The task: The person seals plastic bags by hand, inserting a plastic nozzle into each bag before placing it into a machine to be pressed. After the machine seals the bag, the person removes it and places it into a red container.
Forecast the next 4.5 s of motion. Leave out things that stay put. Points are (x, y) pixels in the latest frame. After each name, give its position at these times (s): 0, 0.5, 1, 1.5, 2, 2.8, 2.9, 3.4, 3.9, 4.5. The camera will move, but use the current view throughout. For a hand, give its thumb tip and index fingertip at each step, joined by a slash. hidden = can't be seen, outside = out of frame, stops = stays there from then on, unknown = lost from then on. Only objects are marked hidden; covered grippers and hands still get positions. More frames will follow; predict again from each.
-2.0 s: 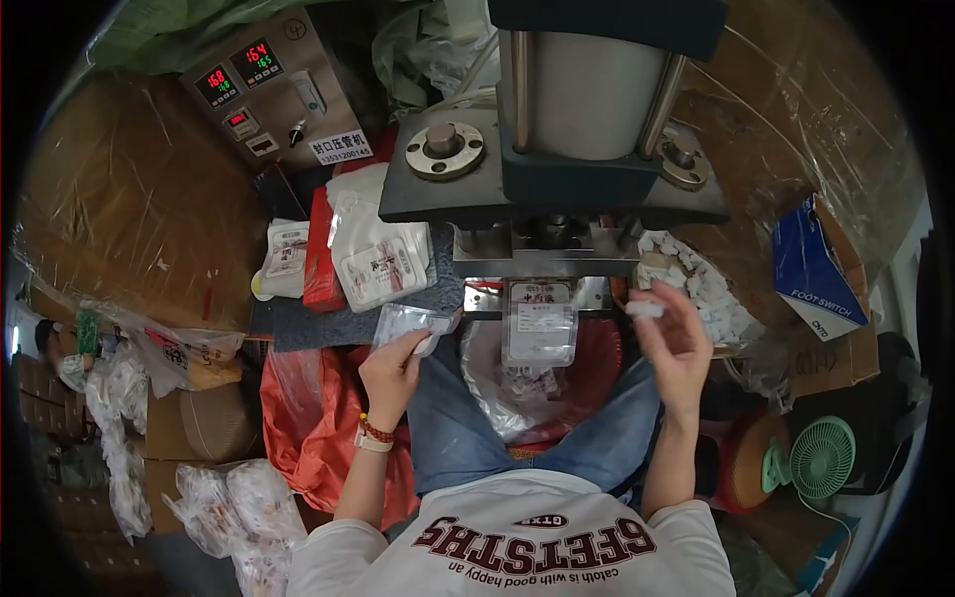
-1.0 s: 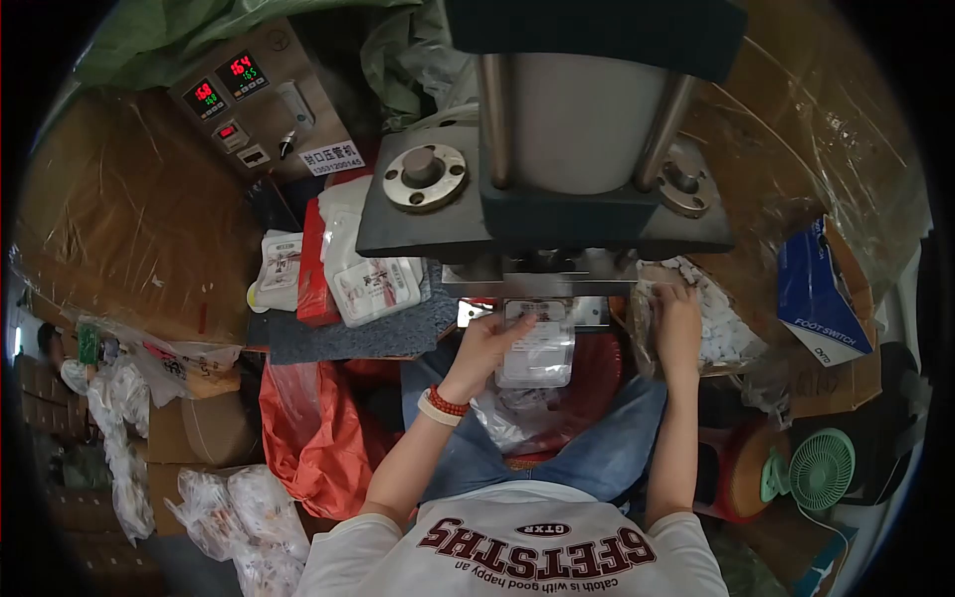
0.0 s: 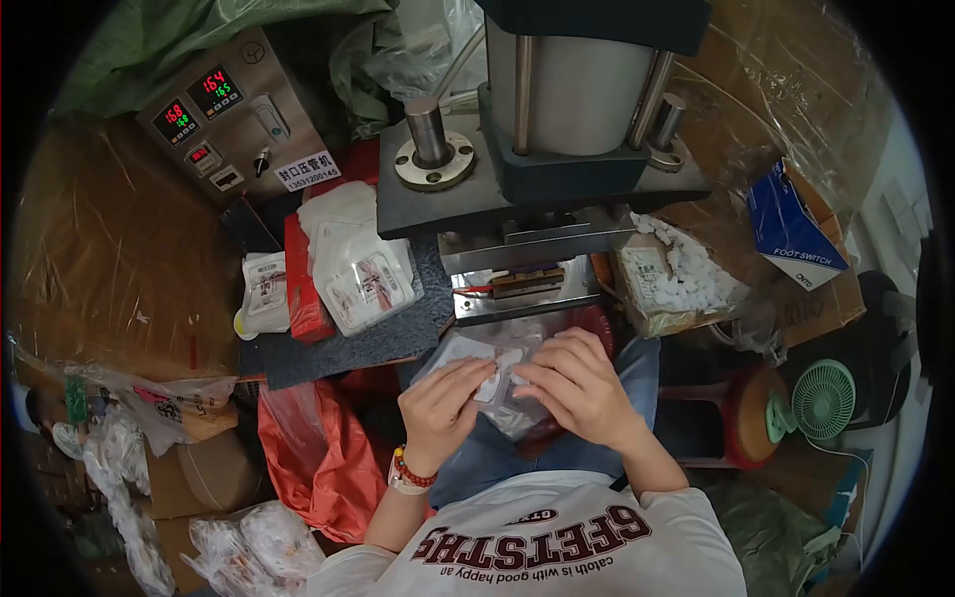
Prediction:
printed plastic bag: (473, 370) (546, 335) (542, 309) (542, 309) hidden hidden hidden hidden hidden hidden
printed plastic bag: (369, 285) (369, 285) (375, 292) (472, 349) (559, 316) (547, 305) (547, 305) hidden hidden hidden
printed plastic bag: hidden hidden hidden (381, 287) (381, 287) (437, 349) (467, 352) (542, 338) (552, 300) (548, 308)
printed plastic bag: hidden hidden hidden hidden hidden (387, 303) (387, 303) (387, 303) (387, 303) (445, 354)
white plastic nozzle: (518, 375) (544, 273) (541, 273) (539, 273) hidden hidden hidden hidden hidden hidden
white plastic nozzle: hidden hidden (677, 270) (505, 366) (535, 279) hidden hidden hidden hidden hidden
white plastic nozzle: hidden hidden hidden hidden hidden (610, 321) (549, 359) (532, 304) hidden hidden
left hand: (469, 391)/(489, 365) (537, 320)/(541, 324) (429, 308)/(381, 274) (464, 377)/(471, 358) (534, 305)/(542, 314) (425, 373)/(435, 347) (453, 375)/(466, 353) (532, 355)/(531, 358) (521, 299)/(526, 293) (437, 375)/(447, 353)
right hand: (525, 396)/(526, 367) (661, 275)/(671, 249) (670, 275)/(675, 254) (517, 374)/(521, 352) (647, 284)/(662, 248) (601, 339)/(612, 303) (549, 377)/(547, 344) (607, 327)/(607, 280) (648, 269)/(649, 248) (560, 367)/(579, 349)

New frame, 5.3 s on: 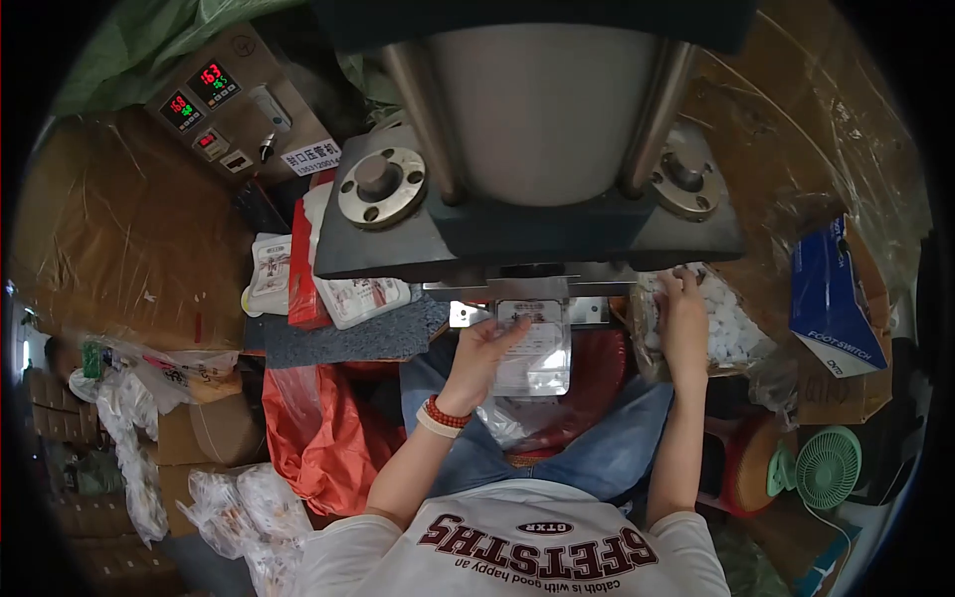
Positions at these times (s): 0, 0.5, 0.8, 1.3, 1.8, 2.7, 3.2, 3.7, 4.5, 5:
printed plastic bag: (364, 297) (399, 356) (465, 398) (534, 363) (532, 342) hidden hidden hidden hidden hidden
printed plastic bag: hidden (364, 292) (364, 292) (364, 292) (371, 300) (515, 417) (529, 346) (531, 341) hidden hidden
printed plastic bag: hidden hidden hidden hidden hidden (366, 295) (366, 295) (396, 328) (509, 405) (531, 347)
white plastic nozzle: hidden (667, 304) (509, 413) (531, 304) hidden hidden hidden hidden hidden hidden
white plastic nozzle: hidden hidden hidden hidden hidden hidden hidden hidden (539, 399) (528, 294)
left hand: (523, 323)/(527, 323) (406, 387)/(409, 354) (460, 420)/(477, 394) (524, 338)/(532, 340) (414, 334)/(375, 296) (536, 423)/(538, 410) (520, 319)/(529, 321) (419, 361)/(408, 321) (508, 409)/(521, 391) (521, 322)/(529, 325)
right hand: (661, 295)/(665, 275) (668, 298)/(667, 285) (521, 427)/(512, 400) (677, 308)/(700, 284) (673, 289)/(676, 280) (553, 431)/(552, 392) (659, 312)/(666, 289) (684, 293)/(687, 277) (549, 422)/(548, 408) (666, 294)/(676, 268)

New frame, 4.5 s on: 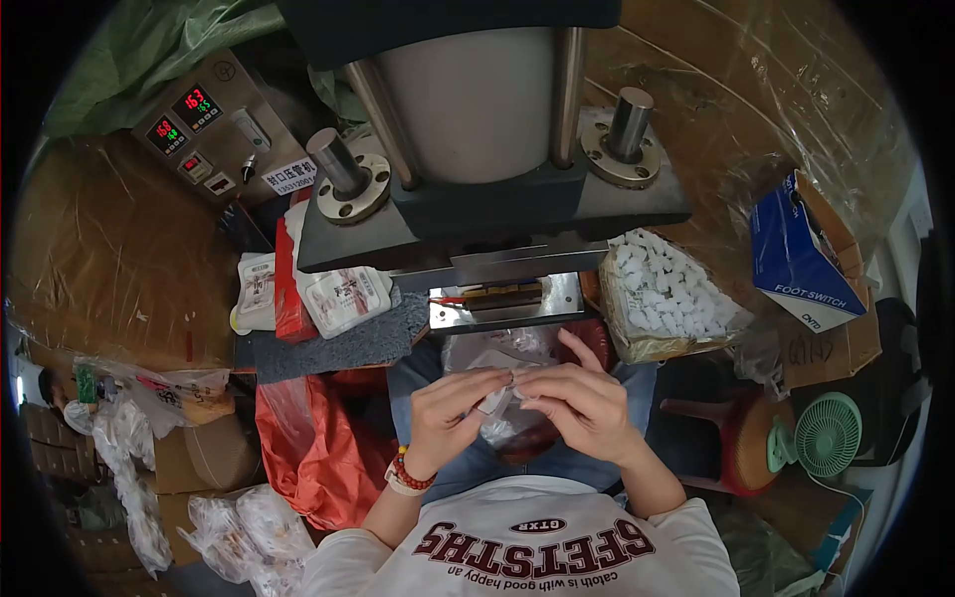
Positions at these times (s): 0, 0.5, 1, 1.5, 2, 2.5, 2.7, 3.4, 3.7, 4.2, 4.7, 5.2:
printed plastic bag: (489, 391) (509, 340) (508, 337) hidden hidden hidden hidden hidden hidden hidden hidden hidden
printed plastic bag: (348, 297) (348, 297) (374, 334) (484, 397) (505, 343) (503, 337) (503, 337) hidden hidden hidden hidden hidden
printed plastic bag: hidden hidden hidden (347, 297) (347, 297) (375, 321) (411, 360) (511, 347) (507, 337) (507, 337) hidden hidden
printed plastic bag: hidden hidden hidden hidden hidden hidden (346, 297) (346, 297) (346, 297) (408, 363) (497, 393) (503, 339)
white plastic nozzle: (516, 381) (501, 289) hidden hidden hidden hidden hidden hidden hidden hidden hidden hidden
white plastic nozzle: hidden hidden hidden (504, 382) (502, 290) hidden hidden hidden hidden hidden hidden hidden
white plastic nozzle: hidden hidden hidden hidden hidden (628, 295) (524, 361) (506, 290) hidden hidden hidden hidden
white plastic nozzle: hidden hidden hidden hidden hidden hidden hidden hidden hidden (615, 307) (527, 356) hidden
left hand: (490, 397)/(500, 378) (496, 315)/(505, 318) (403, 361)/(387, 328) (462, 400)/(479, 377) (500, 317)/(510, 318) (411, 360)/(390, 313) (408, 382)/(419, 354) (502, 318)/(512, 321) (460, 309)/(455, 307) (410, 380)/(413, 360) (511, 387)/(513, 379) (496, 320)/(497, 330)
right hand: (528, 403)/(525, 388) (636, 277)/(642, 250) (645, 283)/(648, 262) (531, 405)/(513, 382) (633, 273)/(634, 248) (625, 306)/(628, 274) (532, 374)/(533, 347) (633, 273)/(642, 250) (624, 273)/(627, 253) (610, 321)/(616, 295) (530, 384)/(538, 338) (633, 281)/(634, 261)

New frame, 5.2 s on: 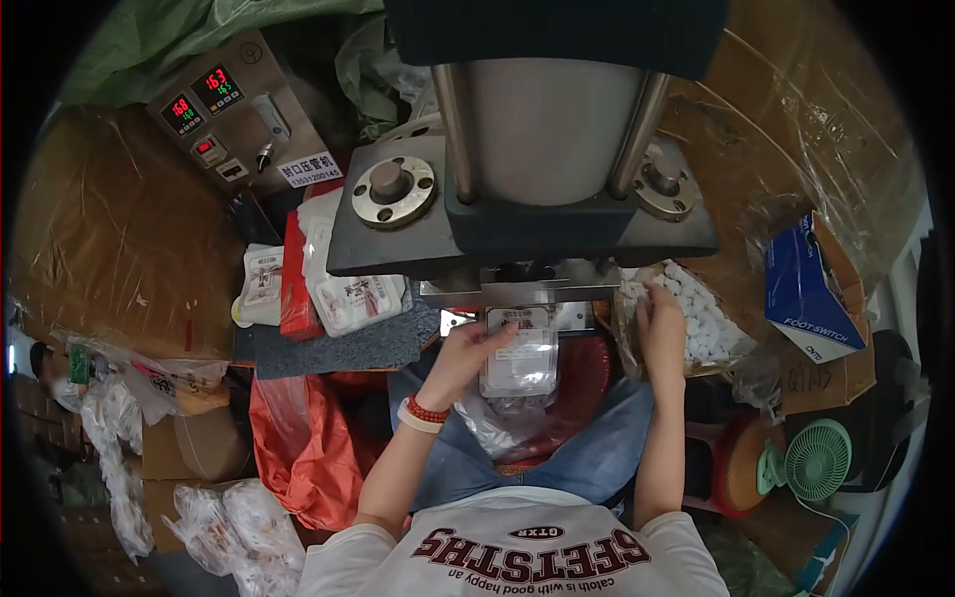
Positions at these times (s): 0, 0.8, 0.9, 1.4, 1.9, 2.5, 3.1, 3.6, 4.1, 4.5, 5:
printed plastic bag: (360, 301) (506, 431) (512, 420) (522, 354) (521, 352) hidden hidden hidden hidden hidden hidden
printed plastic bag: hidden (365, 301) (365, 301) (365, 301) (386, 364) (506, 415) (520, 351) (522, 350) hidden hidden hidden
printed plastic bag: hidden hidden hidden hidden (362, 300) (362, 300) (362, 300) (380, 323) (502, 424) (526, 370) (521, 350)
white plastic nozzle: hidden (535, 419) (538, 380) hidden hidden hidden hidden hidden hidden hidden hidden
white plastic nozzle: hidden hidden hidden hidden (640, 312) (544, 407) (515, 299) hidden hidden hidden hidden
white plastic nozzle: hidden hidden hidden hidden hidden hidden hidden (660, 307) (522, 417) (523, 310) hidden
left hand: (509, 332)/(508, 342) (486, 420)/(502, 402) (513, 407)/(518, 394) (510, 320)/(515, 327) (404, 384)/(409, 359) (515, 415)/(522, 398) (510, 331)/(516, 339) (408, 356)/(388, 309) (473, 414)/(497, 392) (522, 345)/(528, 349) (403, 340)/(369, 297)
right hand: (644, 303)/(647, 283) (536, 424)/(528, 403) (545, 417)/(540, 386) (623, 291)/(628, 272) (630, 326)/(635, 304) (545, 423)/(533, 399) (656, 299)/(662, 286) (663, 308)/(663, 289) (528, 426)/(528, 414) (647, 313)/(661, 290) (652, 322)/(650, 294)

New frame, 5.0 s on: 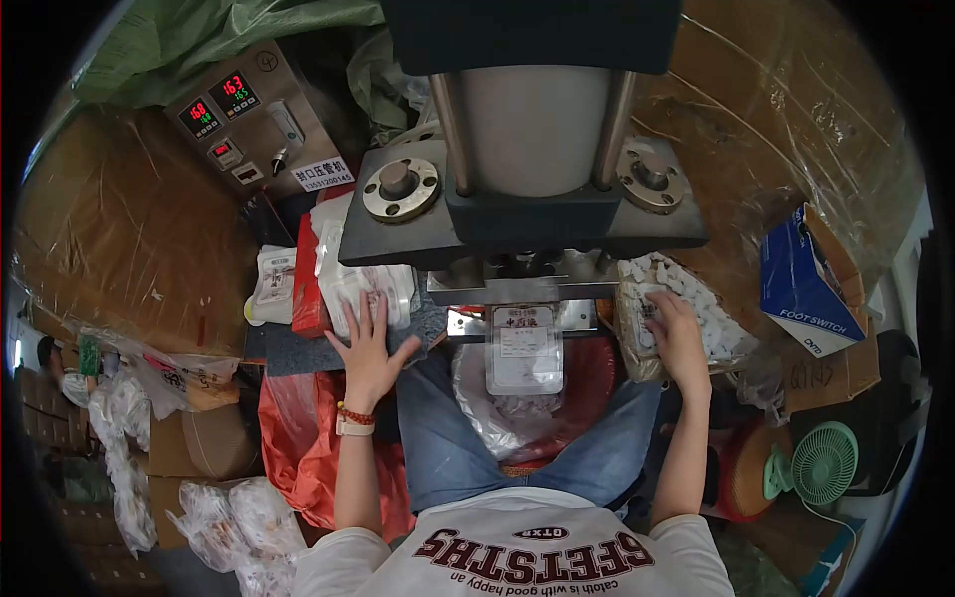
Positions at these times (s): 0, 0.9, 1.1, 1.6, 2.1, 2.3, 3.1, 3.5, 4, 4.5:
printed plastic bag: (372, 301) (527, 393) (544, 393) (446, 425) (474, 420) (489, 416) (526, 353) (525, 354) hidden hidden
printed plastic bag: hidden (371, 300) (371, 300) (371, 300) (371, 300) (371, 300) (371, 300) (394, 343) (485, 432) (525, 348)
white plastic nozzle: hidden (554, 385) (571, 423) (567, 435) (564, 446) (551, 426) hidden hidden hidden hidden
left hand: (411, 339)/(378, 297) (530, 405)/(534, 394) (542, 385)/(546, 385) (436, 415)/(444, 413) (478, 429)/(478, 423) (478, 430)/(488, 411) (510, 325)/(514, 328) (408, 375)/(403, 338) (478, 435)/(494, 414) (515, 319)/(524, 330)
right hand: (654, 321)/(651, 293) (573, 392)/(562, 367) (574, 365)/(567, 346) (533, 485)/(529, 479) (564, 456)/(560, 435) (557, 436)/(554, 418) (636, 295)/(640, 273) (656, 303)/(661, 292) (525, 456)/(509, 414) (645, 298)/(652, 282)

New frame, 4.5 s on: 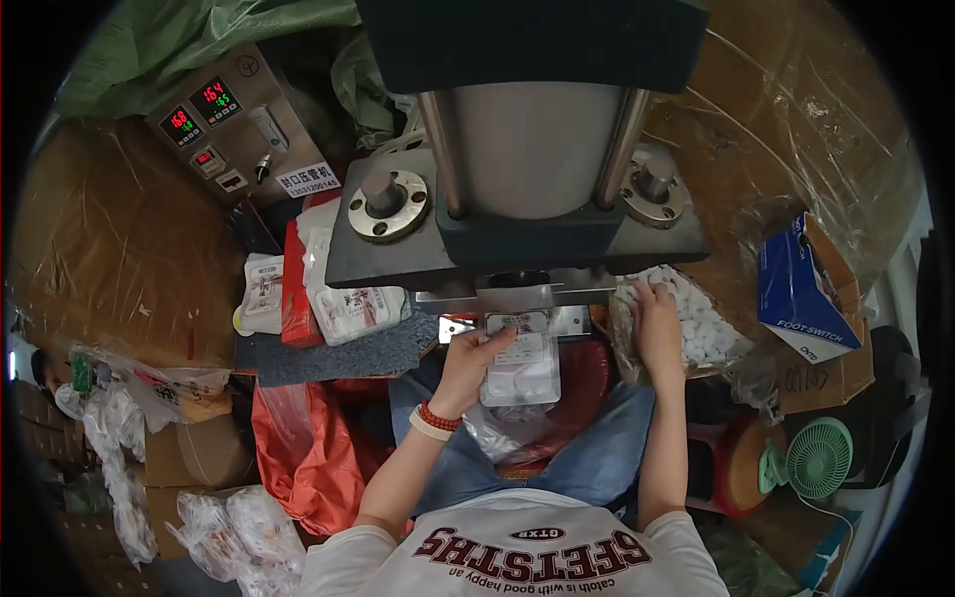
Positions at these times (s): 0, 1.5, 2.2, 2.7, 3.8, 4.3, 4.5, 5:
printed plastic bag: (357, 312) (515, 357) (520, 356) hidden hidden hidden hidden hidden
printed plastic bag: hidden (357, 309) (461, 394) (520, 365) hidden hidden hidden hidden
printed plastic bag: hidden hidden (359, 308) (359, 308) (489, 399) (480, 412) (473, 401) (511, 414)
white plastic nozzle: hidden hidden (509, 403) (513, 309) hidden hidden hidden hidden
white plastic nozzle: hidden hidden hidden hidden hidden hidden (586, 424) (518, 392)
left hand: (508, 327)/(517, 338) (494, 332)/(496, 344) (458, 413)/(480, 389) (505, 334)/(514, 336) (476, 415)/(493, 390) (471, 419)/(487, 398) (464, 419)/(480, 395) (510, 409)/(510, 403)
right hand: (639, 302)/(646, 285) (635, 298)/(633, 278) (519, 420)/(518, 392) (632, 296)/(642, 270) (494, 499)/(472, 494) (518, 550)/(503, 550) (581, 436)/(582, 409) (534, 403)/(545, 345)

